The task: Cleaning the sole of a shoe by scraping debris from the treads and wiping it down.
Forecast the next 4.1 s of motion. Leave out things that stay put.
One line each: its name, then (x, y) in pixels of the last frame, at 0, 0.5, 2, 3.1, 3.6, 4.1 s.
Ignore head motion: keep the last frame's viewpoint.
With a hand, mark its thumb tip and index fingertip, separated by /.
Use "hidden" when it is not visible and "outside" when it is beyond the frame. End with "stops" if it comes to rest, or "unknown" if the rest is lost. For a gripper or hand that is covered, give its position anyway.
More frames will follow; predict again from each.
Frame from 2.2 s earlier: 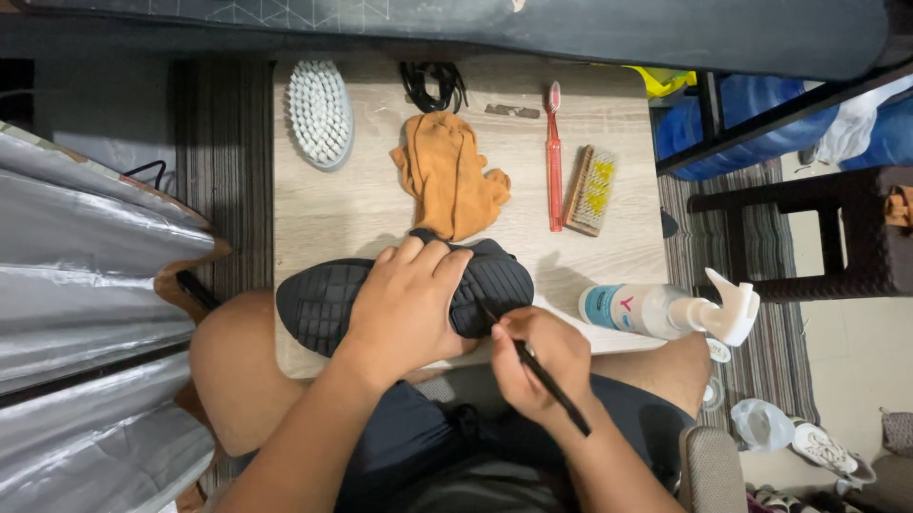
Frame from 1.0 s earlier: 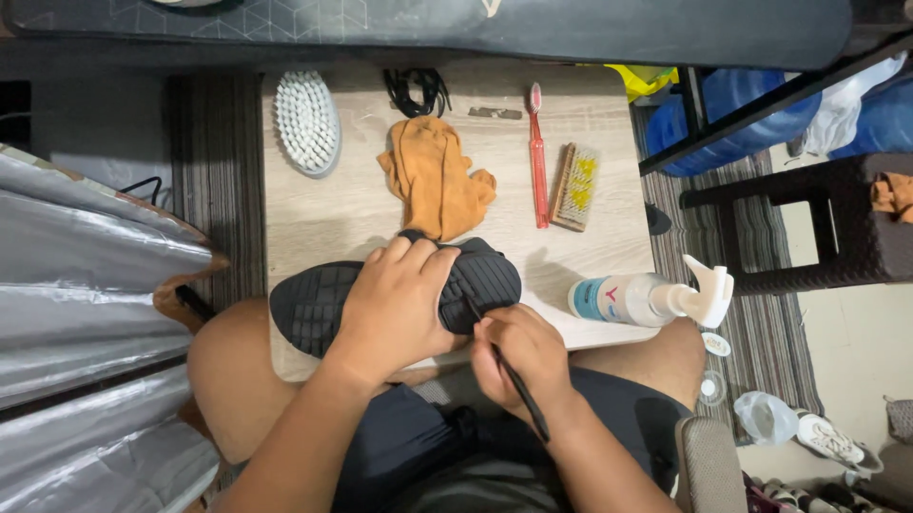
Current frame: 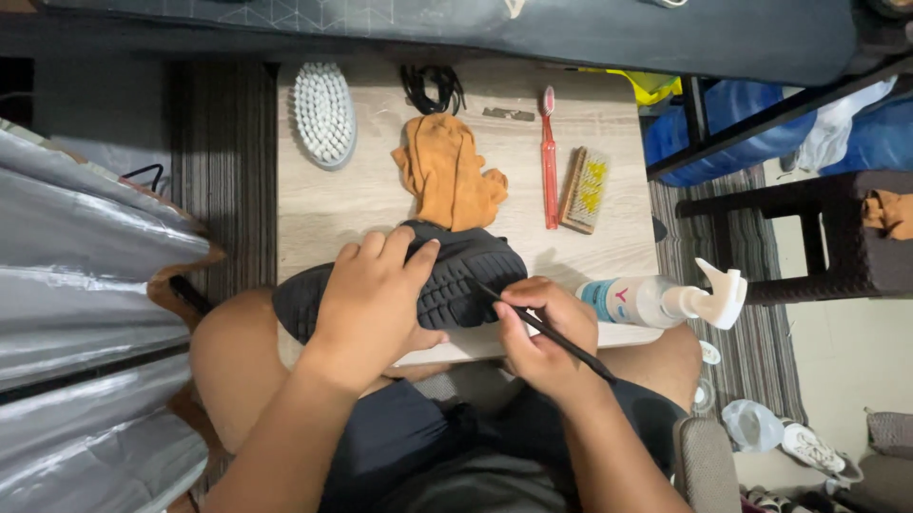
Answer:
thin black pointed pick tool: (546, 332) (551, 311) (509, 363) (535, 352) (501, 342) (497, 349)
right hand: (497, 302)/(504, 301) (500, 291)/(504, 290) (479, 314)/(476, 324) (494, 310)/(495, 309) (456, 315)/(456, 311) (455, 315)/(460, 314)

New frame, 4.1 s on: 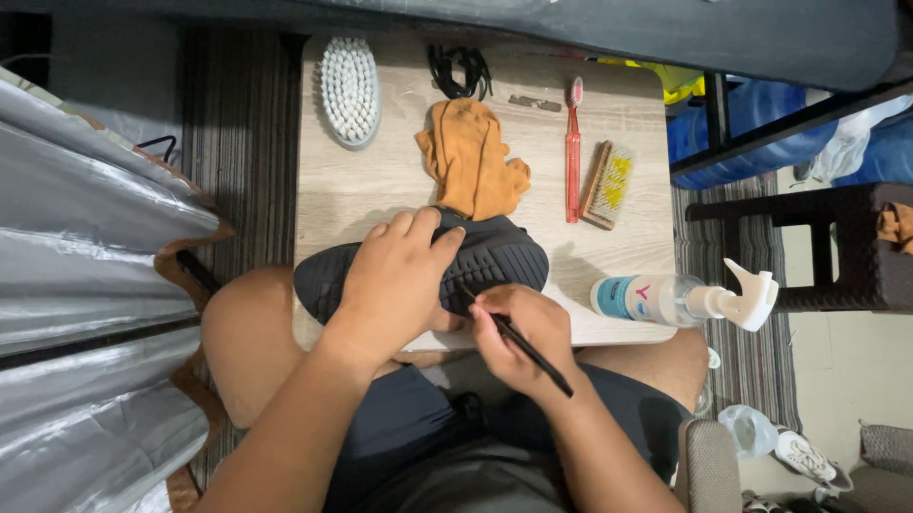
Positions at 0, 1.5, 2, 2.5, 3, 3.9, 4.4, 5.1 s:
thin black pointed pick tool: (516, 339) (538, 347) (530, 345) (527, 340) (522, 334) (544, 337) (577, 347) (551, 333)
left hand: (456, 323)/(455, 234) (456, 321)/(457, 232) (459, 315)/(455, 229) (415, 236)/(392, 254) (411, 234)/(392, 252) (413, 237)/(392, 254) (413, 236)/(392, 253) (421, 238)/(394, 252)
right hand: (476, 304)/(480, 302) (495, 307)/(499, 312) (488, 308)/(491, 312) (481, 307)/(481, 306) (475, 305)/(475, 309) (512, 295)/(513, 297) (533, 306)/(537, 304) (518, 295)/(526, 298)

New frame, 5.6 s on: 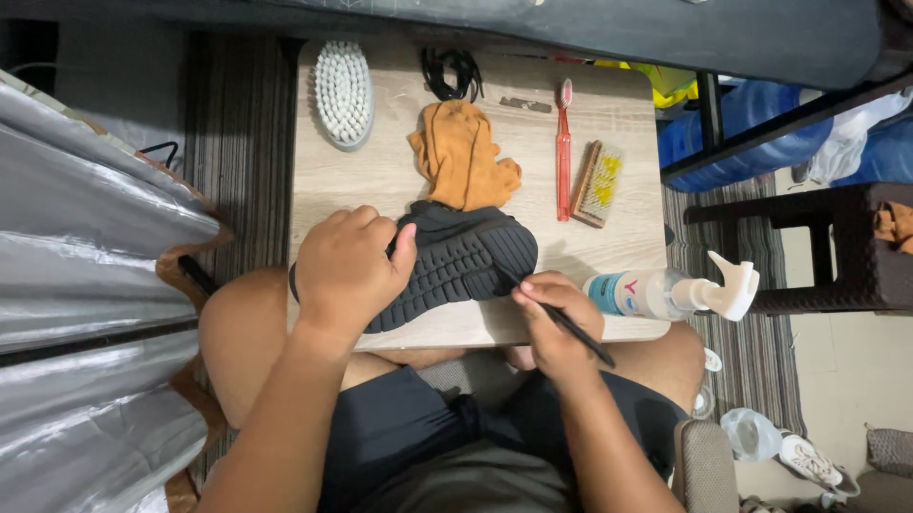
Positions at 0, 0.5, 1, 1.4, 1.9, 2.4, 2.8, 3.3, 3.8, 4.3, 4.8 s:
thin black pointed pick tool: (558, 316) (571, 327) (543, 321) (565, 316) (563, 299) (573, 311) (553, 312) (547, 316) (583, 329) (596, 322) (567, 374)
left hand: (410, 233)/(385, 249) (408, 232)/(384, 249) (412, 235)/(386, 249) (409, 233)/(384, 248) (408, 233)/(386, 247) (409, 232)/(387, 248) (408, 231)/(386, 247) (408, 232)/(386, 249) (413, 237)/(389, 249) (443, 238)/(435, 237) (483, 258)/(462, 262)
right hand: (516, 292)/(521, 293) (527, 297)/(531, 291) (515, 291)/(517, 289) (531, 289)/(536, 287) (526, 265)/(529, 276) (534, 268)/(531, 286) (512, 282)/(518, 284) (503, 283)/(503, 280) (536, 282)/(536, 278) (573, 302)/(562, 287) (534, 338)/(539, 332)

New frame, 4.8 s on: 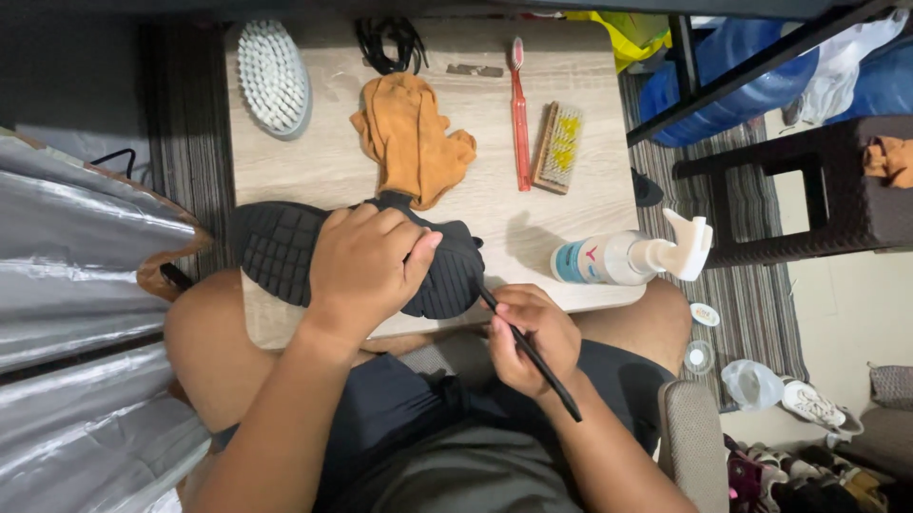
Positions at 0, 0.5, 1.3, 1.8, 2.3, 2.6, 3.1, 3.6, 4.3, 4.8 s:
thin black pointed pick tool: (528, 351) (513, 356) (505, 376) (497, 363) (493, 369) (500, 393) (478, 356) (472, 369) (477, 364) (471, 349)
right hand: (491, 317)/(497, 310) (485, 317)/(485, 314) (482, 336)/(486, 339) (469, 317)/(472, 317) (463, 320)/(468, 324) (476, 351)/(480, 359) (452, 301)/(452, 298) (450, 320)/(457, 329) (454, 317)/(453, 314) (443, 297)/(443, 300)

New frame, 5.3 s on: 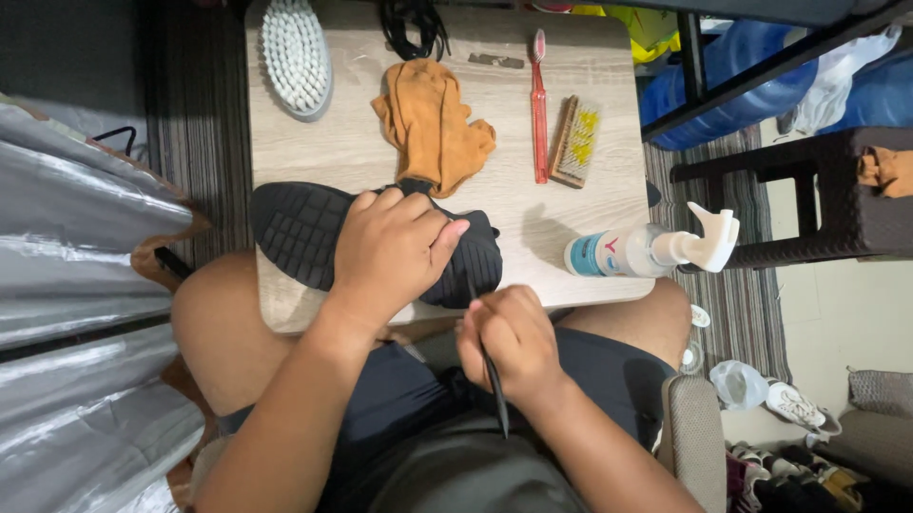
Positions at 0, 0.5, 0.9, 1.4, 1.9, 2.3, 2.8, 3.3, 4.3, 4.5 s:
black sneaker: (375, 245) (374, 244) (376, 244) (376, 246) (375, 245) (375, 242) (374, 241) (377, 245) (382, 253) (378, 265)
thin black pointed pick tool: (488, 359) (511, 389) (507, 360) (524, 377) (519, 374) (509, 354) (514, 350) (518, 355) (548, 298) (550, 281)
left hand: (462, 226)/(433, 239) (463, 223)/(434, 237) (464, 225)/(434, 237) (463, 223)/(433, 236) (462, 223)/(432, 237) (463, 224)/(432, 236) (449, 221)/(441, 208) (390, 199)/(365, 217) (396, 214)/(363, 224) (392, 217)/(354, 236)
right hand: (470, 306)/(473, 319) (481, 340)/(485, 349) (483, 307)/(483, 315) (491, 327)/(493, 337) (484, 331)/(493, 341) (482, 316)/(486, 322) (479, 310)/(483, 298) (479, 312)/(482, 305) (495, 281)/(503, 276) (522, 254)/(498, 232)

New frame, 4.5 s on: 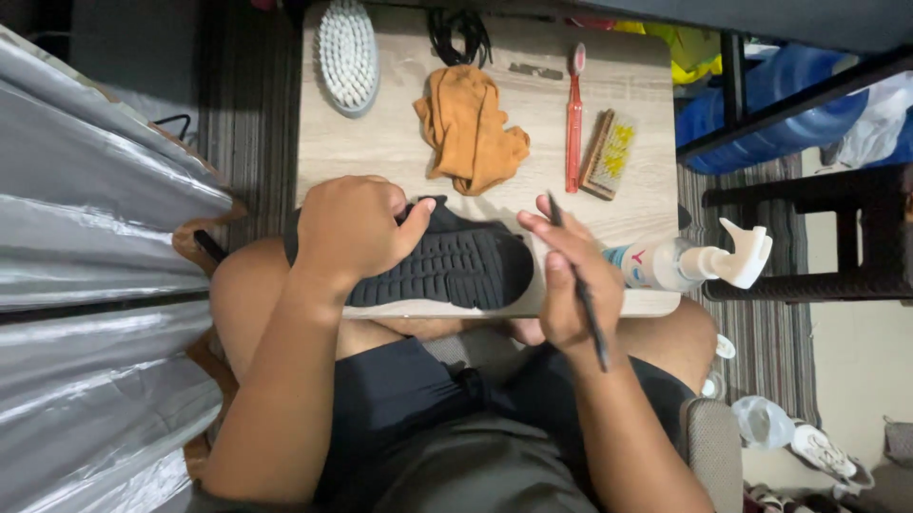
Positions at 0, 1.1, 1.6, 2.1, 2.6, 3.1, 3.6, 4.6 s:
black sneaker: (409, 256) (564, 371) (549, 399) (574, 386) (551, 423) (511, 485) (516, 503) outside
thin black pointed pick tool: (578, 282) (775, 374) (740, 373) (771, 329) (618, 312) (540, 339) (527, 350) outside
left hand: (426, 211)/(389, 228) (575, 466)/(523, 312) (594, 487)/(523, 351) (582, 450)/(523, 345) (590, 505)/(506, 361) outside/(436, 400) (498, 492)/(538, 418) (493, 430)/(526, 391)
right hand: (552, 254)/(529, 232) (718, 412)/(728, 327) (726, 407)/(720, 338) (727, 357)/(710, 310) (603, 343)/(579, 331) (535, 367)/(508, 361) (539, 388)/(510, 362) (630, 510)/(603, 504)

